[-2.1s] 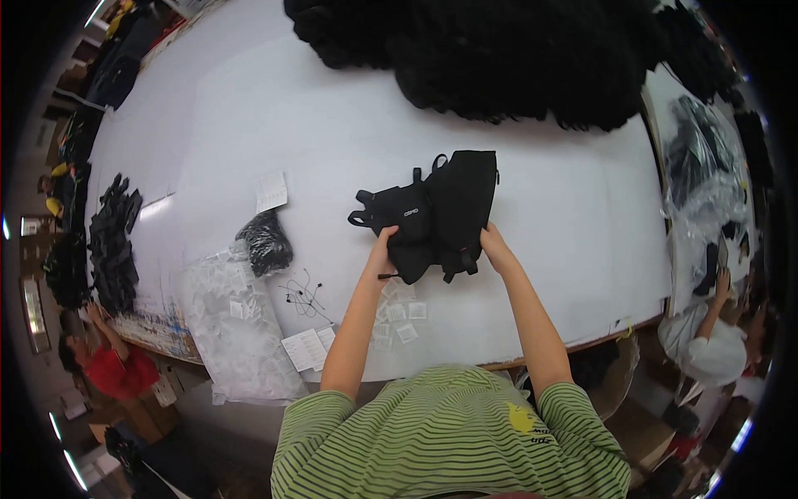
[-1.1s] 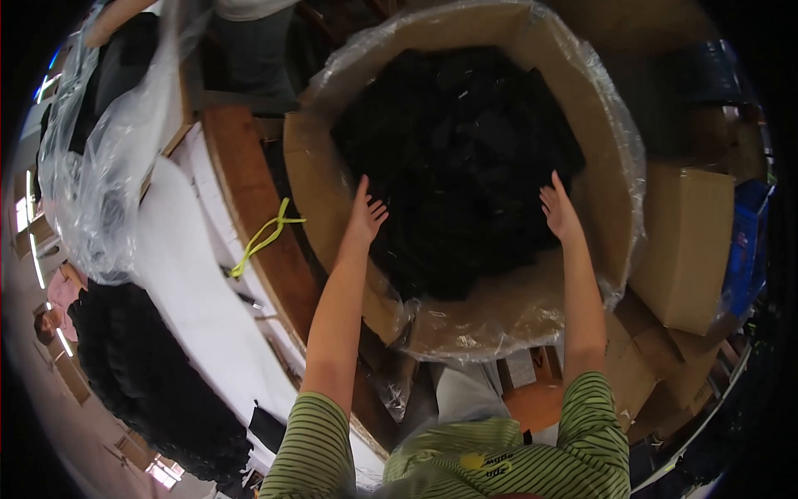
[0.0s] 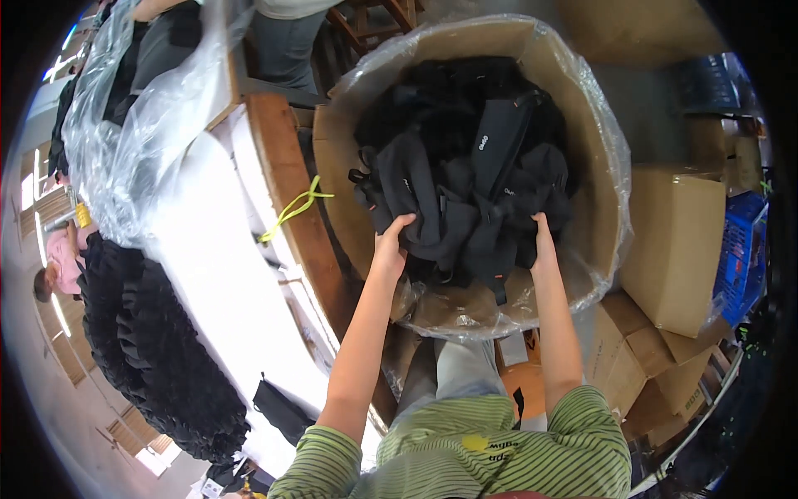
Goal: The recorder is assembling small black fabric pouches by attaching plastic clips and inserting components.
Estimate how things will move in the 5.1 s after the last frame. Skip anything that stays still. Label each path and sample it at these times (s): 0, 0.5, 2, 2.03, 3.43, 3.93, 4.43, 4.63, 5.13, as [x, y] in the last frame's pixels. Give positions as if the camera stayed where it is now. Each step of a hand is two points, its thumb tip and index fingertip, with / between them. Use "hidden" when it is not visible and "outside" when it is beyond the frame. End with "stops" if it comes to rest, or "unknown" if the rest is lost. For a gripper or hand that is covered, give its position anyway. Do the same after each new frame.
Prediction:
large bunch of black pouches: [464, 200] [452, 265] [296, 401] stops
clear bag of black tag strings: hidden hidden [343, 476] [344, 476] [356, 473] [357, 476] [358, 482] stops
few loose black tag strings: [362, 475] [362, 475] [362, 475] [362, 475] [362, 475] [357, 479] [362, 469] [363, 465] [350, 491]
left hand: [411, 213]/[406, 202] [354, 329]/[365, 295] [350, 475]/[344, 481] [349, 474]/[343, 480] [385, 472]/[383, 475] [357, 481]/[359, 480] [373, 462]/[364, 462] [374, 460]/[372, 461] [348, 490]/[348, 489]
right hand: [530, 212]/[515, 211] [542, 242]/[516, 226] [255, 313]/[244, 297] [251, 319]/[246, 303] [346, 480]/[348, 465] [350, 482]/[351, 468] [353, 488]/[353, 474] stops

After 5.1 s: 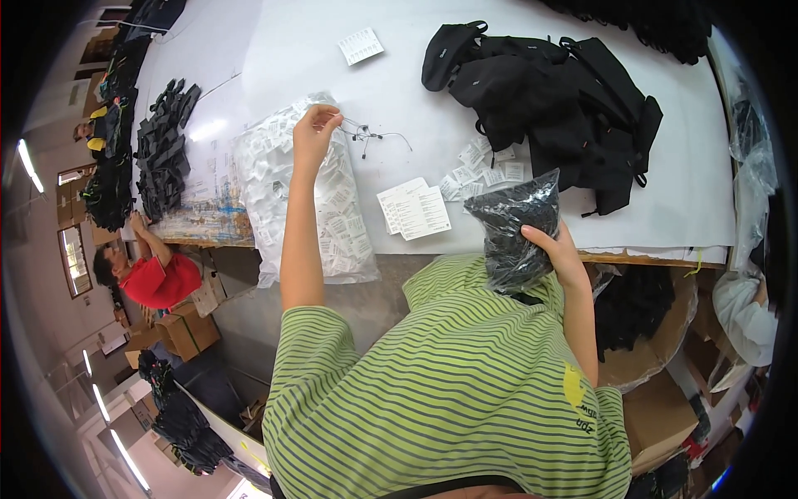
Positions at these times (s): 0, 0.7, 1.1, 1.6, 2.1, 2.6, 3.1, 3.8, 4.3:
clear bag of black tag strings: [516, 230] [514, 232] [517, 234] [520, 236] [528, 236] [544, 253] [523, 280] [499, 248] [389, 141]
left hand: [340, 116]/[338, 115] [314, 106]/[312, 93] [379, 176]/[368, 172] [331, 135]/[327, 132] [394, 148]/[397, 140] [541, 261]/[557, 247] [514, 315]/[509, 310] [508, 250]/[507, 233] [318, 127]/[312, 126]
right hand: [525, 227]/[525, 211] [524, 237]/[525, 216] [527, 243]/[528, 220] [530, 244]/[531, 219] [543, 244]/[544, 223] [576, 230]/[559, 226] [530, 252]/[522, 258] [528, 207]/[502, 225] [402, 119]/[425, 113]

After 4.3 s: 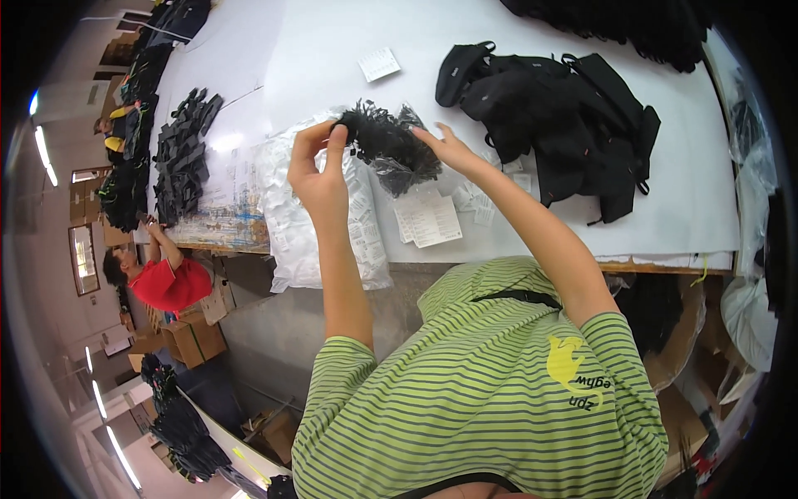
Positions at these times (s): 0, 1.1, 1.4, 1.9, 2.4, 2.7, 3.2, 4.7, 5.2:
bundle of black tag strings: hidden [430, 153] [565, 209] [573, 233] [545, 226] [556, 236] [549, 234] [531, 245] [518, 230]
bundle of black tag strings: [365, 128] [329, 125] [339, 133] [467, 171] stops
left hand: [341, 130]/[335, 129] [271, 100]/[280, 94] [315, 99]/[321, 104] [536, 209]/[539, 179] [542, 221]/[539, 212] [535, 207]/[530, 202] [536, 223]/[531, 217] [462, 270]/[464, 262] [509, 243]/[507, 233]
right hand: [416, 132]/[437, 128] [446, 168]/[441, 161] [584, 196]/[579, 195] [583, 230]/[582, 229] [544, 229]/[555, 199] [539, 232]/[541, 237] [530, 237]/[544, 233] [528, 242]/[520, 246] [523, 247]/[531, 228]

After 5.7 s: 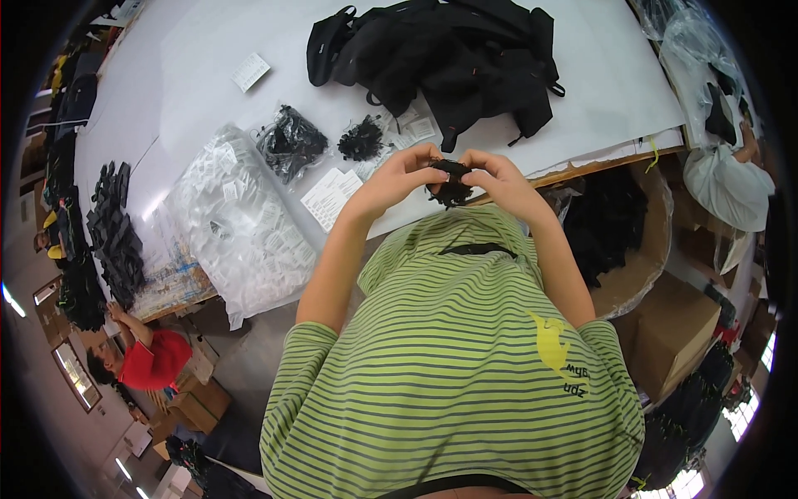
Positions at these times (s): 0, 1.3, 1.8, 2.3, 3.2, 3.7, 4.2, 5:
bundle of black tag strings: [450, 180] [484, 148] [492, 147] stops
bundle of black tag strings: [360, 140] [365, 135] [365, 135] [401, 151] [422, 171] [420, 166] [413, 159] [412, 175]
left hand: [444, 177]/[444, 173] [374, 146]/[361, 135] [370, 142]/[356, 134] [402, 147]/[395, 125] [406, 156]/[394, 155] [412, 171]/[406, 168] [406, 171]/[399, 168] [382, 170]/[375, 168]
right hand: [463, 179]/[463, 179] [465, 163]/[464, 153] [427, 173]/[421, 168] [413, 143]/[408, 128] [414, 175]/[423, 173] [421, 176]/[428, 167] [421, 180]/[413, 147] [408, 182]/[415, 192]

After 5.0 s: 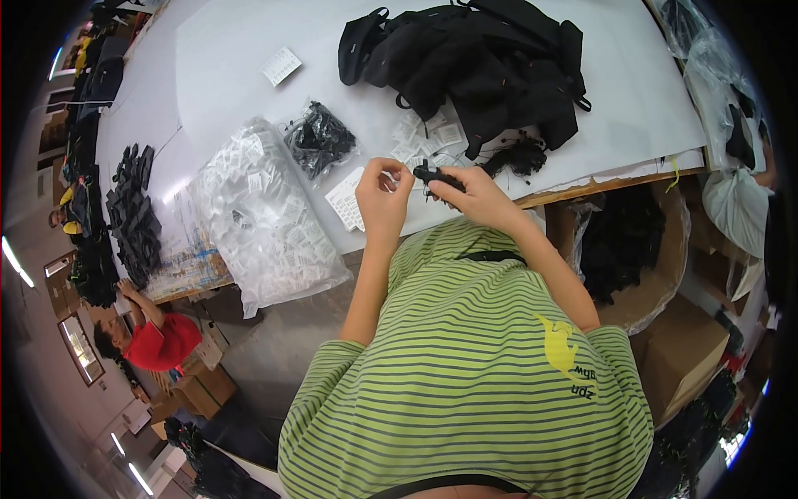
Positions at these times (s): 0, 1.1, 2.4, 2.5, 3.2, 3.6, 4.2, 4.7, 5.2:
bundle of black tag strings: [438, 181] [459, 232] [495, 212] [494, 211] [472, 221] [483, 208] [455, 203] [486, 175] [526, 153]
left hand: [408, 173]/[401, 171] [378, 230]/[376, 229] [391, 219]/[390, 219] [390, 217]/[389, 219] [402, 205]/[402, 208] [371, 279]/[368, 276] [450, 219]/[446, 209] [486, 183]/[485, 178] [524, 160]/[525, 143]
right hand: [433, 187]/[439, 198] [454, 240]/[470, 257] [486, 213]/[488, 234] [487, 216]/[488, 237] [464, 222]/[467, 244] [478, 213]/[482, 234] [461, 227]/[464, 201] [496, 189]/[498, 184] [549, 158]/[550, 162]

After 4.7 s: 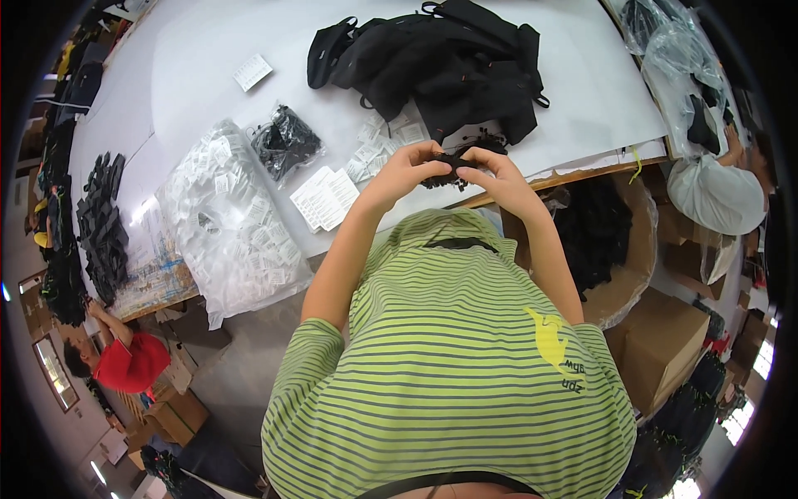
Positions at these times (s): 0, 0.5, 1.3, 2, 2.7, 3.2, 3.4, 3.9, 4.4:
bundle of black tag strings: [449, 168] [488, 149] [481, 157] [481, 157] [481, 157] [481, 157] [481, 157] hidden hidden
printed paper hang tag: [332, 200] [332, 200] [332, 200] [320, 198] [316, 201] [336, 193] [343, 177] [461, 140] [479, 136]
single black tag string: hidden hidden hidden hidden hidden [466, 127] [484, 111] [476, 142] [481, 140]
left hand: [449, 168]/[447, 166] [486, 149]/[486, 135] [327, 207]/[291, 212] [319, 208]/[293, 205] [305, 204]/[298, 202] [331, 186]/[321, 182] [356, 170]/[336, 170] [464, 150]/[458, 137] [473, 147]/[468, 131]
right hand: [459, 174]/[461, 171] [510, 147]/[511, 152] [417, 161]/[418, 153] [420, 178]/[424, 172] [422, 182]/[426, 178] [449, 130]/[453, 127] [483, 106]/[484, 104] [480, 139]/[480, 135] [482, 133]/[481, 129]

